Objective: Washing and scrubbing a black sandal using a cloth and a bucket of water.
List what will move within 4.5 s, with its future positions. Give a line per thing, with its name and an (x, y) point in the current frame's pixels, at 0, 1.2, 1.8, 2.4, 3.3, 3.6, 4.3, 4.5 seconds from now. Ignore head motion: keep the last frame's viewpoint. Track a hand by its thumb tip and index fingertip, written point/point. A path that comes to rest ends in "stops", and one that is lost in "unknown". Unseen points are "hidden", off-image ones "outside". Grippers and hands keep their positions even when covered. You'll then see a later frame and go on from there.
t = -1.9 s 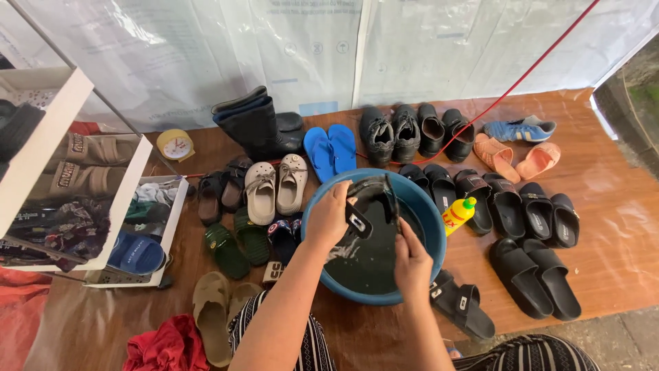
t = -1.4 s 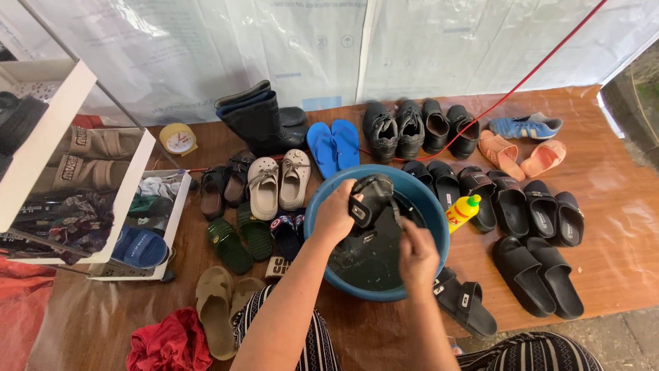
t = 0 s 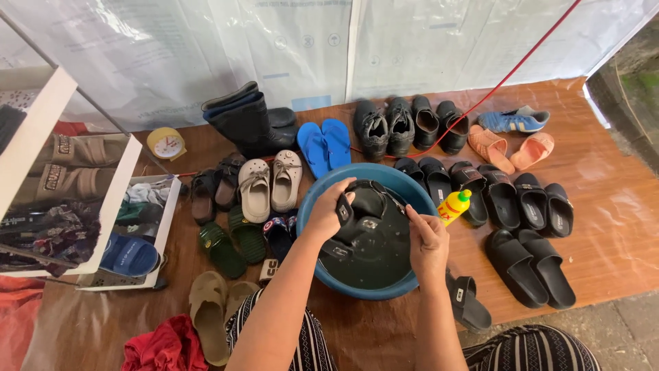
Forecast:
black two-strap sandal: (354, 217) (344, 204) (350, 205) (377, 224) (355, 212) (349, 206) (354, 209) (354, 209)
black toothbrush: (392, 199) (386, 211) (393, 204) (422, 208) (395, 218) (363, 245) (376, 204) (379, 202)
left hand: (352, 193)/(352, 177) (321, 177)/(321, 169) (334, 179)/(335, 169) (369, 206)/(369, 188) (354, 206)/(351, 192) (347, 202)/(341, 188) (348, 204)/(340, 194) (347, 203)/(340, 193)
right hand: (416, 225)/(409, 208) (394, 231)/(395, 215) (402, 230)/(403, 214) (389, 226)/(395, 224) (391, 240)/(401, 222) (384, 262)/(379, 249) (390, 231)/(385, 211) (394, 231)/(391, 211)

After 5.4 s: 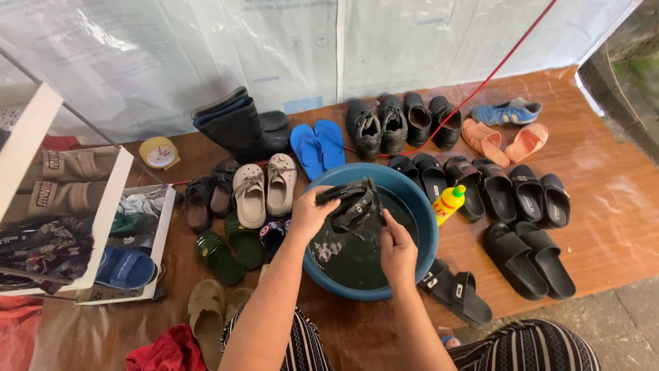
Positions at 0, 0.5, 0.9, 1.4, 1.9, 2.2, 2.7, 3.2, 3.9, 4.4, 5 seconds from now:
black two-strap sandal: (350, 204) (345, 200) (341, 200) (344, 203) (345, 212) (350, 211) (341, 208) (328, 196) (327, 200) (323, 197) (333, 214)
black toothbrush: (377, 202) (375, 203) (373, 204) (372, 201) (361, 210) (376, 206) (389, 207) (376, 232) (362, 201) (370, 207) (365, 213)
left hand: (338, 197)/(333, 188) (332, 194)/(325, 188) (328, 194)/(322, 187) (334, 198)/(330, 189) (337, 201)/(332, 196) (337, 204)/(332, 202) (328, 201)/(325, 196) (308, 201)/(304, 183) (308, 198)/(301, 183) (301, 191)/(289, 182) (318, 204)/(310, 192)
right hand: (386, 230)/(386, 211) (384, 233)/(384, 215) (382, 234)/(381, 216) (382, 232)/(382, 212) (376, 237)/(373, 214) (384, 234)/(383, 214) (392, 234)/(394, 217) (385, 246)/(379, 231) (376, 232)/(374, 211) (382, 232)/(382, 212) (376, 232)/(373, 212)

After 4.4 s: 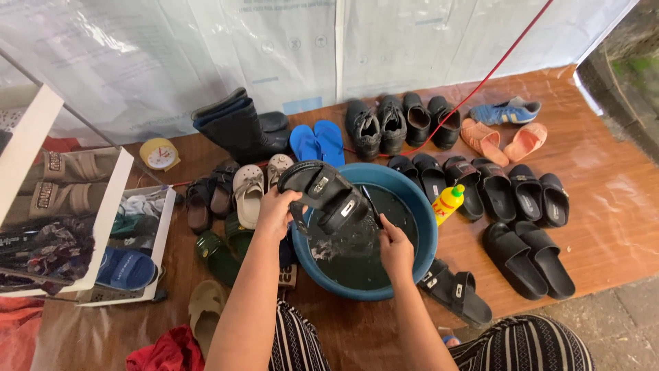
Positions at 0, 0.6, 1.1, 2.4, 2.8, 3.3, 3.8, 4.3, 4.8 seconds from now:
black two-strap sandal: (325, 198) (335, 215) (341, 221) (346, 225) (348, 218) (343, 210) (333, 196) (326, 194) (326, 206)
black toothbrush: (372, 207) (367, 213) (368, 214) (371, 220) (381, 212) (380, 209) (381, 210) (368, 254) (355, 205)
left hand: (303, 192)/(291, 184) (321, 205)/(312, 193) (319, 210)/(318, 197) (329, 215)/(326, 199) (328, 209)/(325, 194) (325, 204)/(317, 189) (311, 192)/(302, 180) (302, 192)/(295, 175) (312, 202)/(310, 186)
right hand: (384, 233)/(383, 213) (378, 232)/(375, 212) (380, 230)/(376, 212) (374, 234)/(371, 218) (390, 230)/(389, 213) (392, 230)/(388, 214) (393, 228)/(388, 211) (383, 261)/(379, 250) (373, 236)/(369, 214)

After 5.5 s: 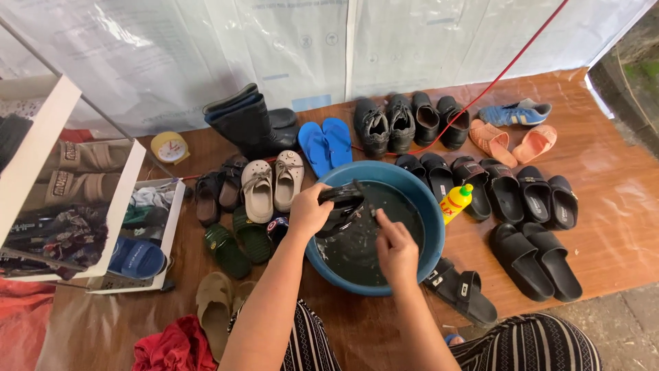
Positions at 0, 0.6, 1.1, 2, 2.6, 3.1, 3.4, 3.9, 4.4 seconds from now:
black two-strap sandal: (340, 207) (349, 209) (351, 201) (348, 205) (350, 203) (336, 189) (325, 190) (331, 194) (338, 194)
black toothbrush: (368, 203) (360, 204) (382, 202) (376, 209) (395, 197) (367, 249) (378, 195) (366, 198) (389, 210)
left hand: (329, 201)/(332, 190) (339, 203)/(340, 192) (335, 198)/(335, 188) (335, 200)/(333, 193) (331, 198)/(332, 192) (310, 188)/(301, 172) (302, 188)/(299, 178) (307, 190)/(304, 176) (311, 193)/(307, 178)
right hand: (384, 236)/(379, 212) (378, 235)/(374, 214) (392, 233)/(391, 214) (386, 233)/(383, 212) (399, 227)/(401, 209) (383, 259)/(378, 251) (389, 226)/(387, 209) (377, 230)/(378, 211) (390, 220)/(386, 217)

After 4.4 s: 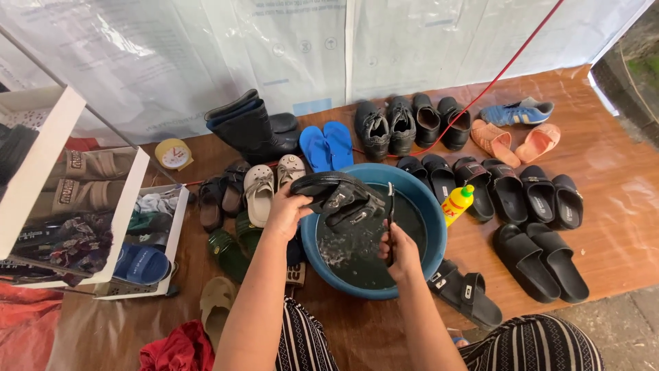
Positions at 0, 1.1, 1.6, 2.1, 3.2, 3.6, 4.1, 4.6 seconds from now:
black two-strap sandal: (339, 199) (351, 227) (341, 204) (338, 212) (340, 208) (338, 219) (339, 229) (337, 226)
black toothbrush: (390, 214) (400, 211) (370, 251) (347, 209) (370, 215) (367, 221) (365, 221) (375, 222)
left hand: (313, 198)/(308, 183) (312, 227)/(313, 230) (310, 210)/(314, 195) (312, 213)/(316, 199) (309, 212)/(315, 200) (306, 216)/(314, 204) (305, 222)/(314, 215) (303, 221)/(313, 212)
right hand: (392, 224)/(388, 221) (398, 224)/(389, 231) (386, 262)/(382, 254) (368, 238)/(364, 216) (386, 239)/(377, 222) (397, 237)/(383, 224) (397, 233)/(384, 224) (400, 232)/(389, 224)

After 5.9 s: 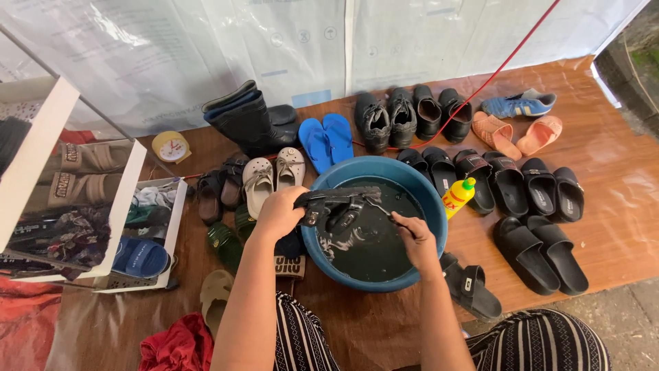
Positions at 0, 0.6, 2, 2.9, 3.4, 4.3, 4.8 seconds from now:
black toothbrush: (383, 210) (363, 253) (363, 202) (387, 226) (376, 206) (374, 206) (366, 213)
right hand: (399, 229)/(394, 215) (386, 255)/(377, 249) (389, 229)/(380, 210) (401, 249)/(396, 232) (391, 234)/(384, 213) stops

